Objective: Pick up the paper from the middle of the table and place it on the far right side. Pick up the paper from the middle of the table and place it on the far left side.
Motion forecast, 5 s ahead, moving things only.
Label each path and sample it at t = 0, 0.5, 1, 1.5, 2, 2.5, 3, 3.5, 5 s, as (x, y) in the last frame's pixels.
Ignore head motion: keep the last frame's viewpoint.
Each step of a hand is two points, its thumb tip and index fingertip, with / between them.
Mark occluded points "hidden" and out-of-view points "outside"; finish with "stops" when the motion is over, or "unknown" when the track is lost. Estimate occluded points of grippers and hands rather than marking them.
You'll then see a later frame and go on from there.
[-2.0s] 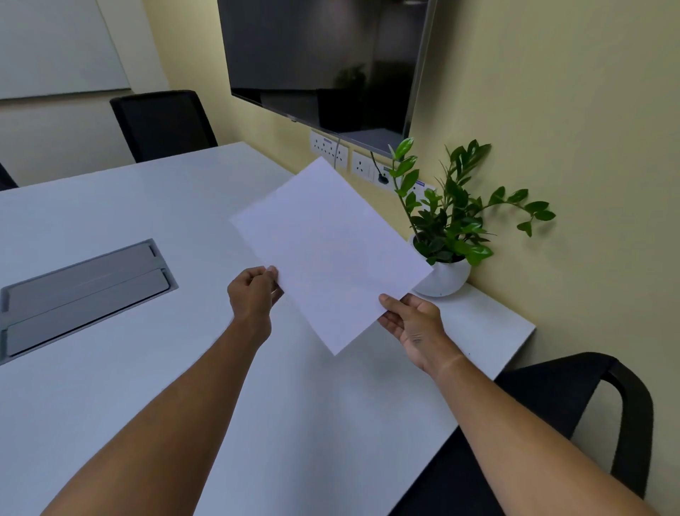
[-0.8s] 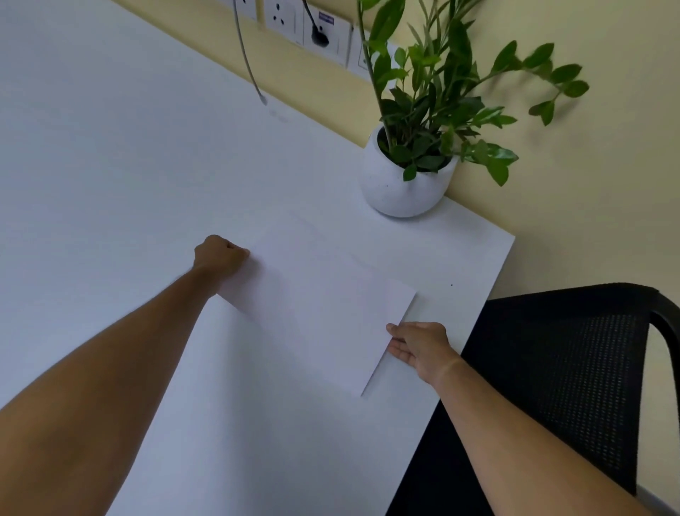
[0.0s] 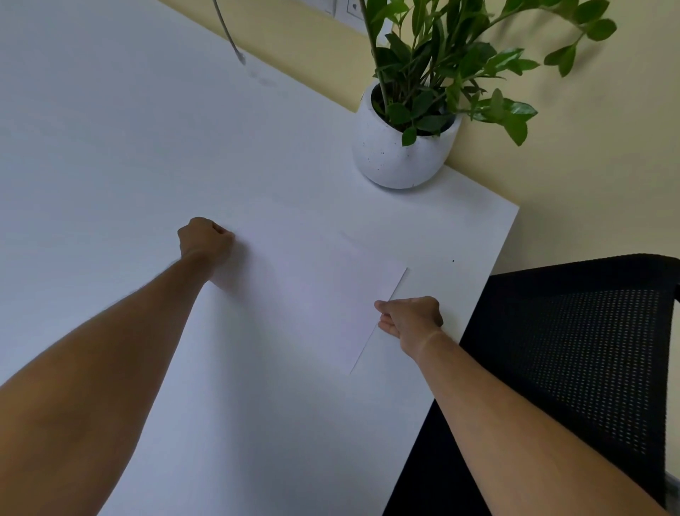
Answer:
left hand: (219, 238)/(222, 244) (217, 241)/(224, 246) (227, 239)/(231, 243) (281, 256)/(242, 215) (252, 248)/(177, 161) unknown
right hand: (373, 309)/(383, 312) (372, 309)/(385, 313) (378, 305)/(382, 312) (364, 273)/(386, 254) (295, 245)/(339, 155) unknown

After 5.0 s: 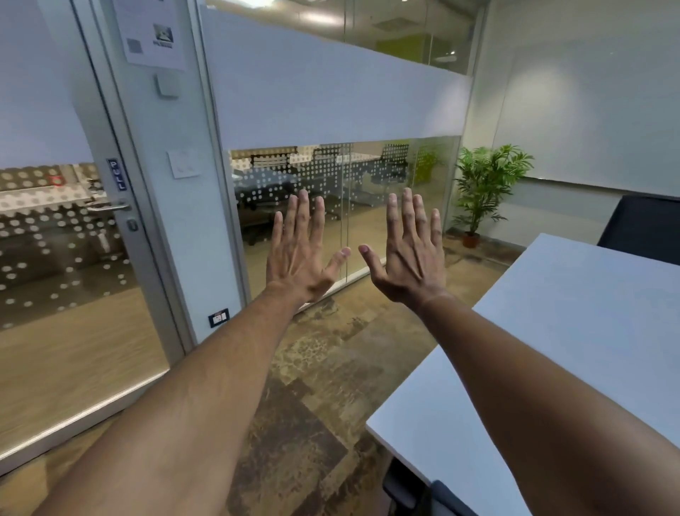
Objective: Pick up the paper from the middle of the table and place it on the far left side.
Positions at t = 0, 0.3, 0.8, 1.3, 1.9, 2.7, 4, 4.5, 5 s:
left hand: (347, 246)/(313, 196) (330, 212)/(307, 171) (347, 192)/(335, 158) (403, 179)/(398, 153) (465, 178)/(468, 157) (553, 214)/(568, 198) (589, 308)/(602, 309) (589, 312)/(599, 312) (588, 312)/(596, 311)
right hand: (364, 243)/(397, 196) (346, 213)/(377, 179) (359, 193)/(386, 167) (414, 181)/(439, 162) (473, 183)/(497, 168) (558, 221)/(589, 212) (583, 318)/(592, 332) (579, 322)/(586, 333) (578, 324)/(588, 335)

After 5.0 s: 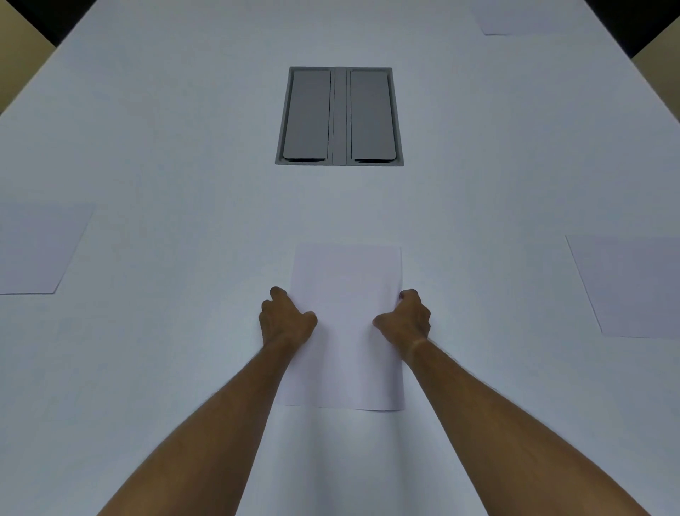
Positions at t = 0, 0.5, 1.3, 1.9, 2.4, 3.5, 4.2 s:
white sheet of paper: (345, 322) (346, 317) (294, 247) (61, 244) outside hidden outside
left hand: (309, 313)/(284, 301) (306, 306)/(282, 297) (202, 235)/(200, 236) outside unknown
right hand: (380, 322)/(396, 305) (384, 297)/(384, 299) (367, 238)/(366, 235) (215, 188)/(214, 191) outside unknown

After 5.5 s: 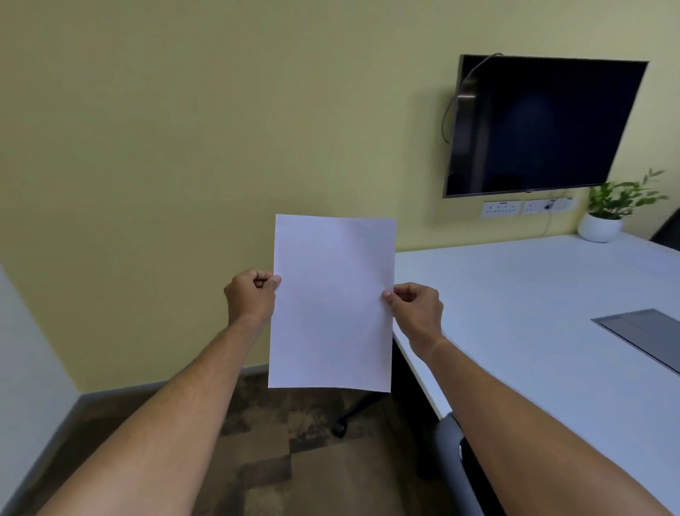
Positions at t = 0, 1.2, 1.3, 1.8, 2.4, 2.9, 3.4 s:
white sheet of paper: (333, 302) (428, 235) (430, 234) (425, 256) (422, 284) stops
left hand: (275, 277)/(274, 282) (407, 212)/(406, 211) (410, 212)/(410, 210) (422, 235)/(422, 236) (421, 267)/(422, 269) (417, 270)/(420, 272) (418, 271)/(418, 272)
right hand: (386, 291)/(387, 294) (462, 237)/(463, 237) (461, 238)/(463, 239) (446, 267)/(448, 268) (437, 295)/(438, 294) stops

